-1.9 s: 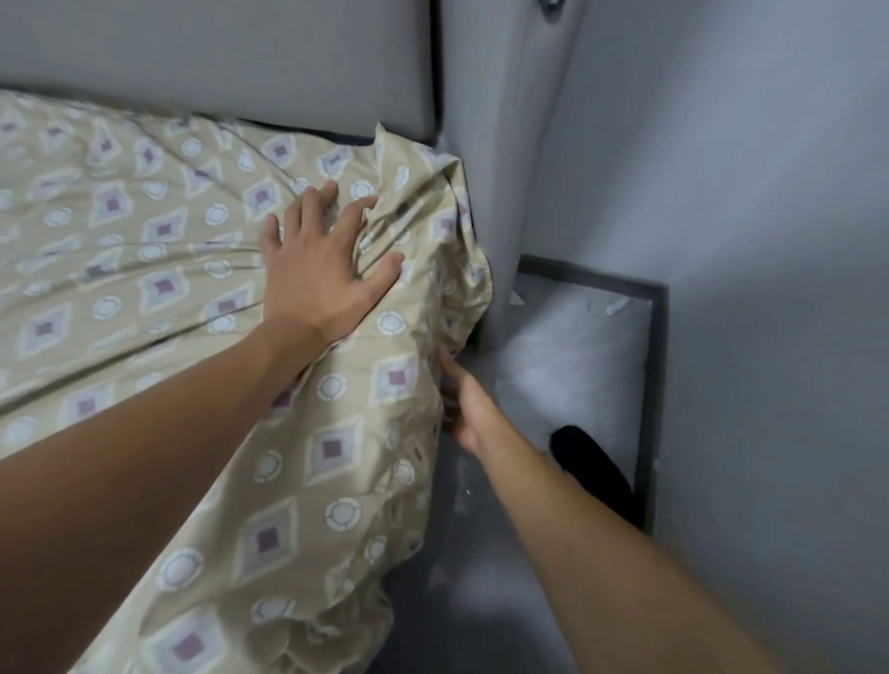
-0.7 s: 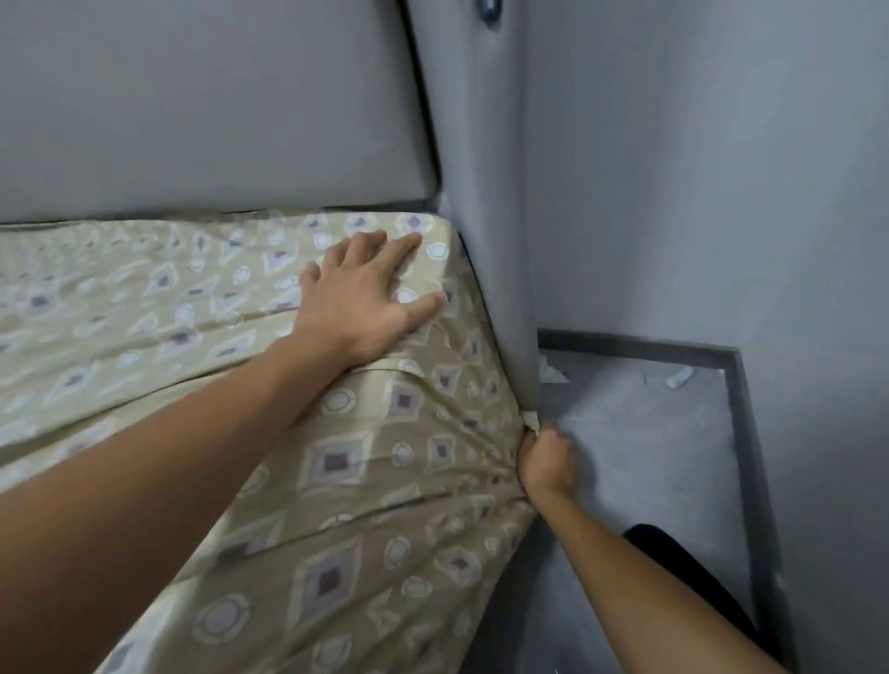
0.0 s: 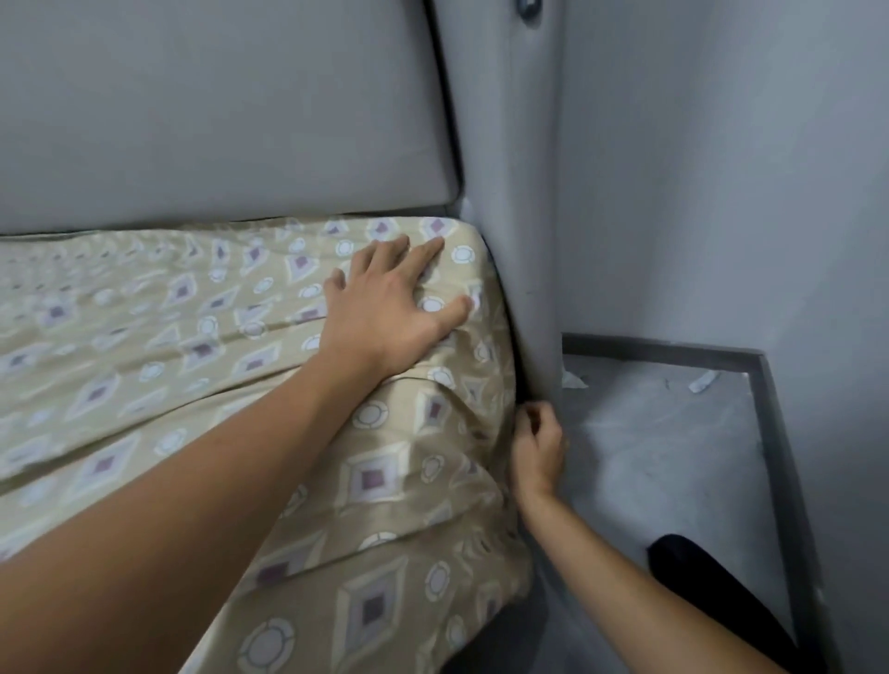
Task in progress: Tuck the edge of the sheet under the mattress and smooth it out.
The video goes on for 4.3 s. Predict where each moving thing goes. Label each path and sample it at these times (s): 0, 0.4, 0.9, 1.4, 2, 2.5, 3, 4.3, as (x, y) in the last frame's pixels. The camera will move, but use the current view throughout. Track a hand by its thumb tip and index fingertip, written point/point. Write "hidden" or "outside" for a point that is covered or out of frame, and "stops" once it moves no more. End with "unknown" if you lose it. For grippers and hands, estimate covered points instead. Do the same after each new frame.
beige diamond-patterned bed sheet: (264, 389) (228, 391) (163, 438) outside outside outside (62, 668) (238, 583)
left hand: (468, 294)/(437, 237) (402, 256)/(410, 244) (382, 359)/(379, 312) (342, 486)/(315, 453) outside outside outside outside/(274, 602)
right hand: (521, 413)/(514, 413) (440, 279)/(433, 247) (436, 260)/(430, 233) (415, 378)/(453, 347) (402, 643)/outside outside outside outside

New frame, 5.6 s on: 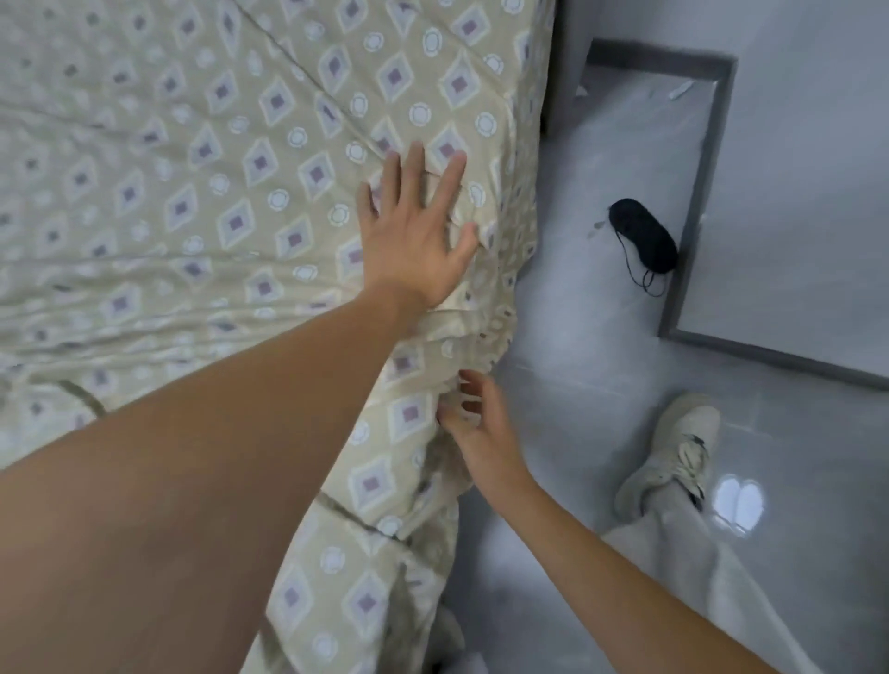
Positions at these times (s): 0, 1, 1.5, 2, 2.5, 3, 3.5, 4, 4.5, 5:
beige diamond-patterned bed sheet: (264, 250) (229, 475) (283, 441) (295, 424) (284, 443) (304, 400) (305, 429) (244, 590) outside outside
left hand: (472, 222)/(455, 159) (396, 584)/(395, 513) (416, 579)/(425, 515) (418, 583)/(429, 516) (414, 579)/(429, 515) (418, 563)/(429, 492) (408, 544)/(423, 490) outside/(357, 618) outside/(353, 658) outside
right hand: (437, 397)/(453, 369) (450, 561)/(445, 561) (468, 524)/(466, 541) (451, 488)/(452, 480) (426, 492)/(431, 475) (474, 483)/(467, 489) (479, 520)/(465, 526) (428, 644)/(428, 616) outside outside

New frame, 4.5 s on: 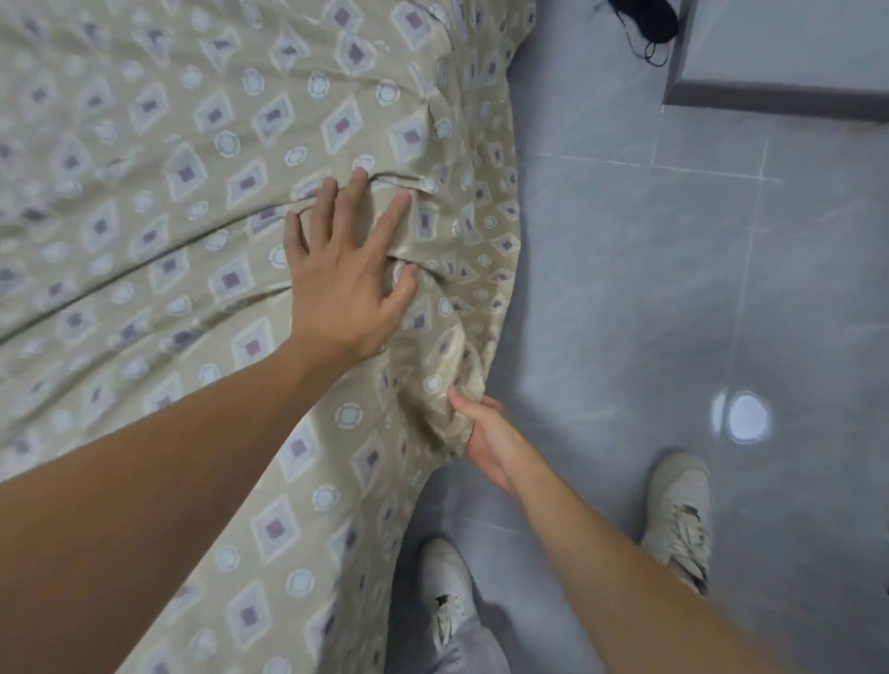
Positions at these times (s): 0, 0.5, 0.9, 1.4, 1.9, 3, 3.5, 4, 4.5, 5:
beige diamond-patterned bed sheet: (250, 271) (257, 345) (264, 367) (223, 491) (212, 572) outside (190, 618) (46, 420) (122, 26) outside
left hand: (410, 262)/(397, 194) (384, 409)/(373, 333) (372, 445)/(363, 371) (355, 534)/(341, 461) (344, 576)/(334, 510) outside/(325, 661) outside/(320, 664) (261, 484)/(248, 411) (331, 220)/(304, 195) outside
right hand: (442, 389)/(433, 387) (445, 418)/(439, 434) (443, 428)/(444, 442) (381, 581)/(397, 544) (409, 597)/(408, 591) outside outside/(429, 651) (324, 476)/(360, 417) (379, 184)/(382, 145) outside

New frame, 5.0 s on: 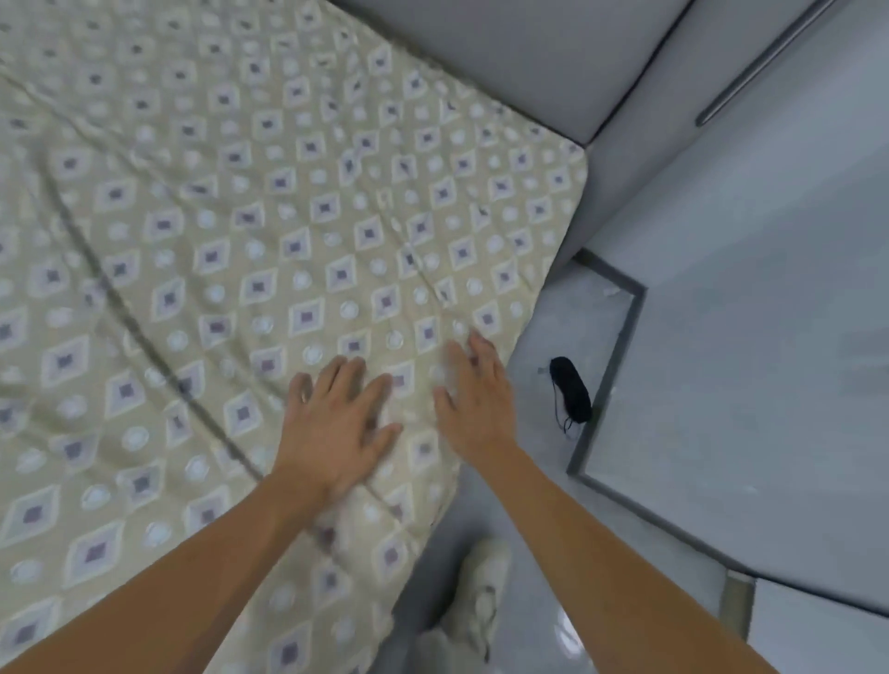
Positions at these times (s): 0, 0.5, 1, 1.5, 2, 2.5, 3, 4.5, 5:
beige diamond-patterned bed sheet: (257, 292) (365, 158) (340, 147) (286, 126) (239, 98) (212, 92) (161, 105) outside outside
left hand: (397, 421)/(383, 382) (484, 194)/(456, 159) (412, 162)/(383, 126) (407, 168)/(382, 134) (326, 113)/(290, 83) (306, 108)/(274, 87) (193, 148)/(143, 134) outside outside
right hand: (443, 385)/(454, 341) (504, 193)/(506, 158) (476, 133)/(478, 101) (475, 131)/(480, 99) (330, 52)/(311, 18) (321, 53)/(313, 9) (242, 103)/(223, 67) outside outside

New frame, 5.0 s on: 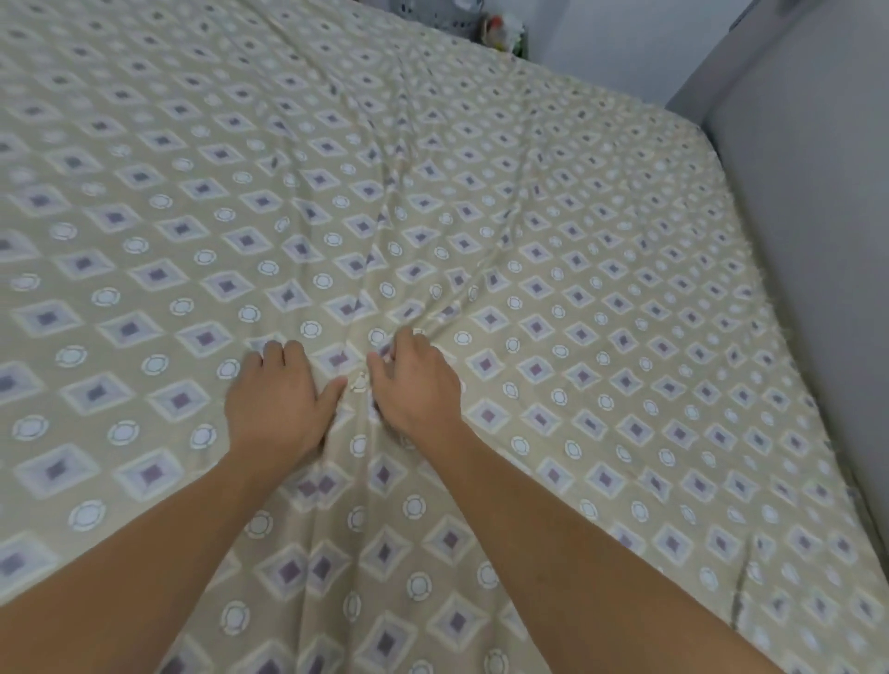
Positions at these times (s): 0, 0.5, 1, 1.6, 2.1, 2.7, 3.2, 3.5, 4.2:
beige diamond-patterned bed sheet: (403, 327) (344, 311) (293, 305) (151, 304) outside outside outside outside outside
left hand: (336, 377)/(292, 379) (224, 358)/(211, 389) (173, 343)/(157, 371) (12, 347)/outside outside outside outside outside outside
right hand: (378, 350)/(397, 355) (354, 340)/(366, 332) (299, 332)/(302, 334) (135, 319)/(181, 318) outside/(11, 320) outside outside outside outside

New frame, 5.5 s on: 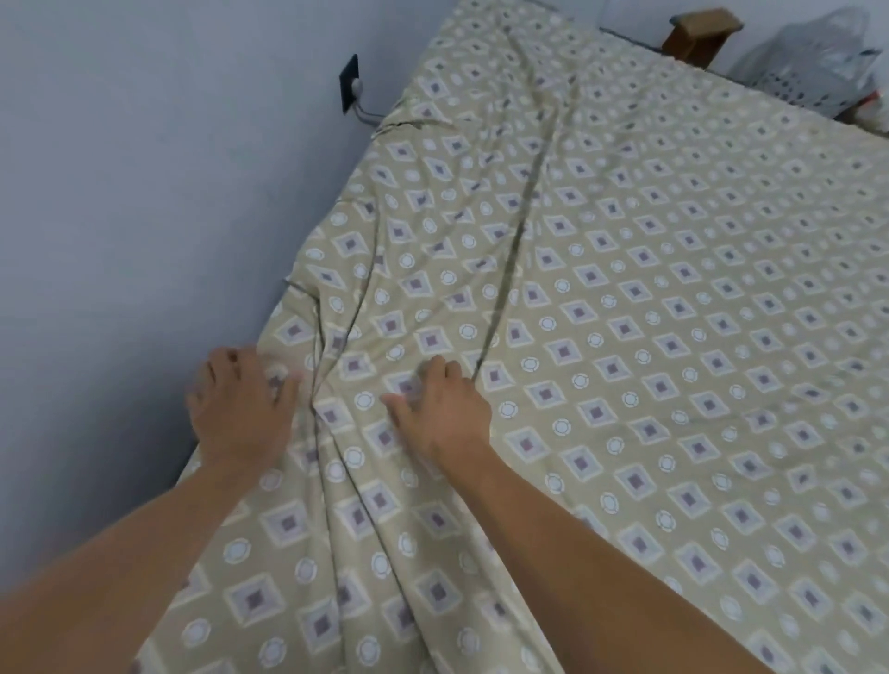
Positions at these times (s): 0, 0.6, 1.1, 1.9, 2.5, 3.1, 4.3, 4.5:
beige diamond-patterned bed sheet: (569, 333) (497, 318) (472, 308) (444, 327) (468, 485) (422, 591) (442, 650) (452, 660)
left hand: (285, 374)/(245, 370) (153, 454)/(131, 466) (153, 411)/(143, 445) (173, 439)/(161, 458) (97, 639)/(89, 671) outside outside outside
right hand: (390, 389)/(428, 381) (320, 368)/(333, 371) (271, 366)/(263, 353) (231, 415)/(223, 390) outside/(251, 643) outside outside outside

